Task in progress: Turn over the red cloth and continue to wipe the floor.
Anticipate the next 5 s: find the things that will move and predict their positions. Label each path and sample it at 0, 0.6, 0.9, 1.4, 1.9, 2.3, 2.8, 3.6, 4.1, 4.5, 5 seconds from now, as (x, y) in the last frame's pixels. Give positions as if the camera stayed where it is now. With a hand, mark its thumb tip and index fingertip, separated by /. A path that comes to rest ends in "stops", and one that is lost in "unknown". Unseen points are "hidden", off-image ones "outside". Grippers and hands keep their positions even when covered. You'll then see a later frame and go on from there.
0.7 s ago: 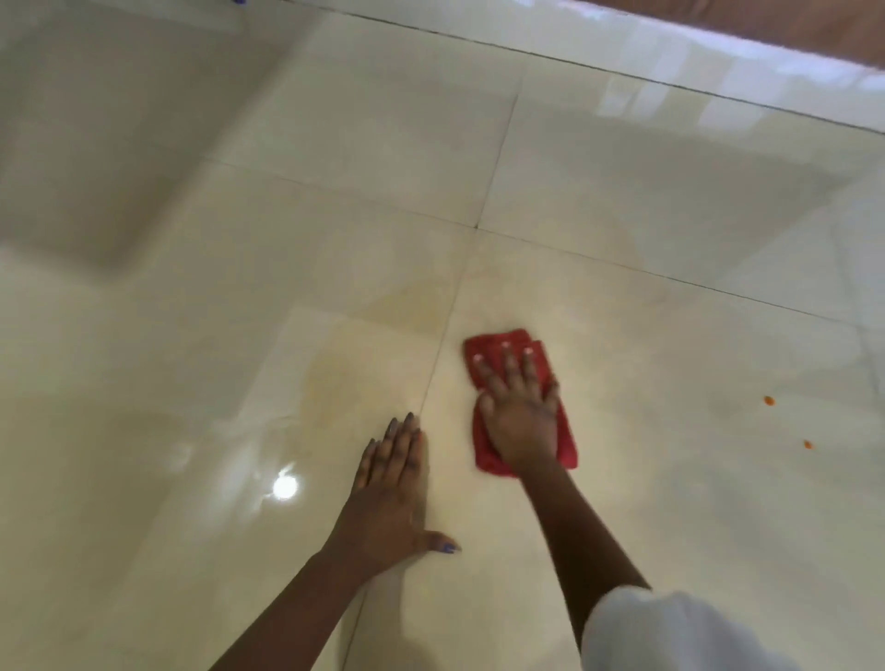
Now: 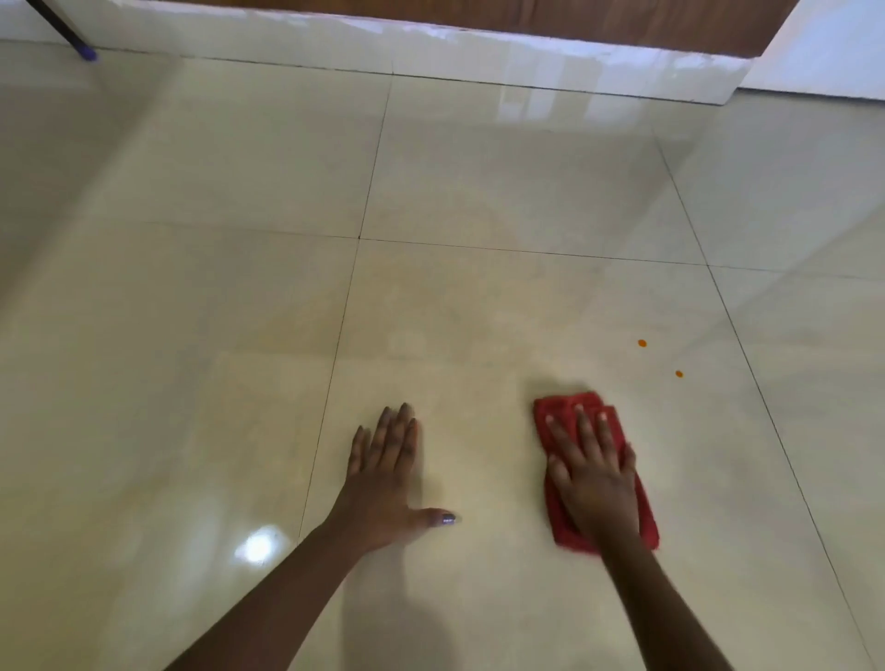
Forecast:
red cloth: (595, 472) (607, 451) (706, 475) (664, 425) (678, 409) (631, 422) (533, 352) (716, 479) (705, 436) (585, 371) (443, 331)
left hand: (461, 505)/(415, 421) (548, 482)/(522, 378) (553, 473)/(526, 369) (564, 476)/(526, 365) (554, 472)/(529, 365) (519, 443)/(481, 348) (474, 424)/(429, 332) (571, 488)/(532, 382) (574, 475)/(532, 380) (460, 466)/(430, 369) (359, 458)/(308, 369)
right hand: (553, 458)/(553, 411) (571, 437)/(573, 398) (666, 448)/(670, 413) (633, 408)/(632, 374) (643, 391)/(646, 360) (595, 404)/(601, 369) (505, 342)/(500, 313) (684, 453)/(690, 414) (674, 415)/(678, 381) (555, 351)/(562, 320) (406, 320)/(408, 290)

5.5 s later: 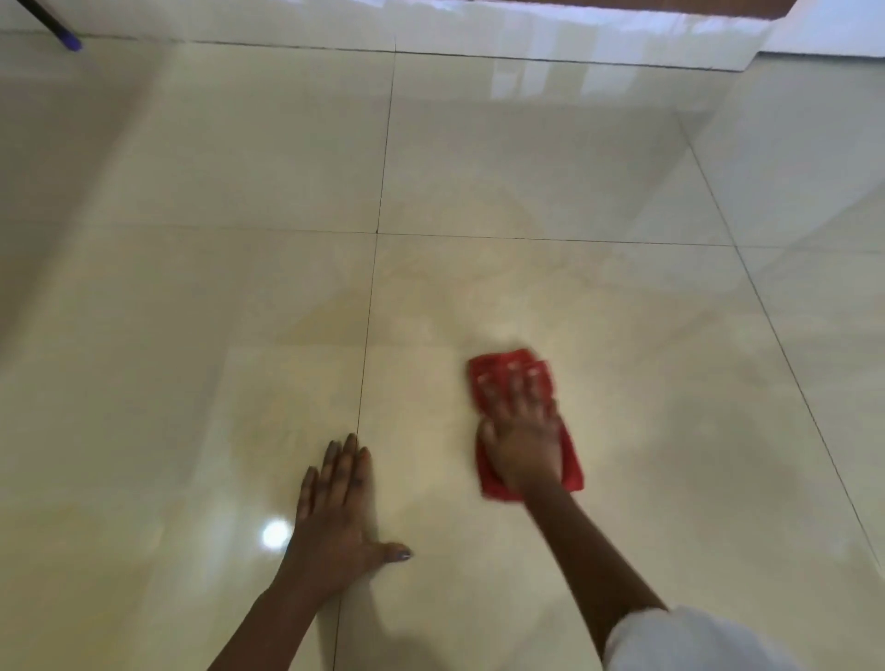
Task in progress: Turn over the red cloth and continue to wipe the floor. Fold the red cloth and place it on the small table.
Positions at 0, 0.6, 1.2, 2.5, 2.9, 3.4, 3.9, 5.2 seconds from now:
red cloth: (523, 425) (460, 494) (339, 430) hidden hidden hidden hidden hidden
left hand: (416, 544)/(363, 463) (371, 520)/(362, 496) (281, 374)/(316, 379) unknown
right hand: (487, 420)/(486, 377) (428, 499)/(410, 460) (384, 376)/(377, 306) unknown

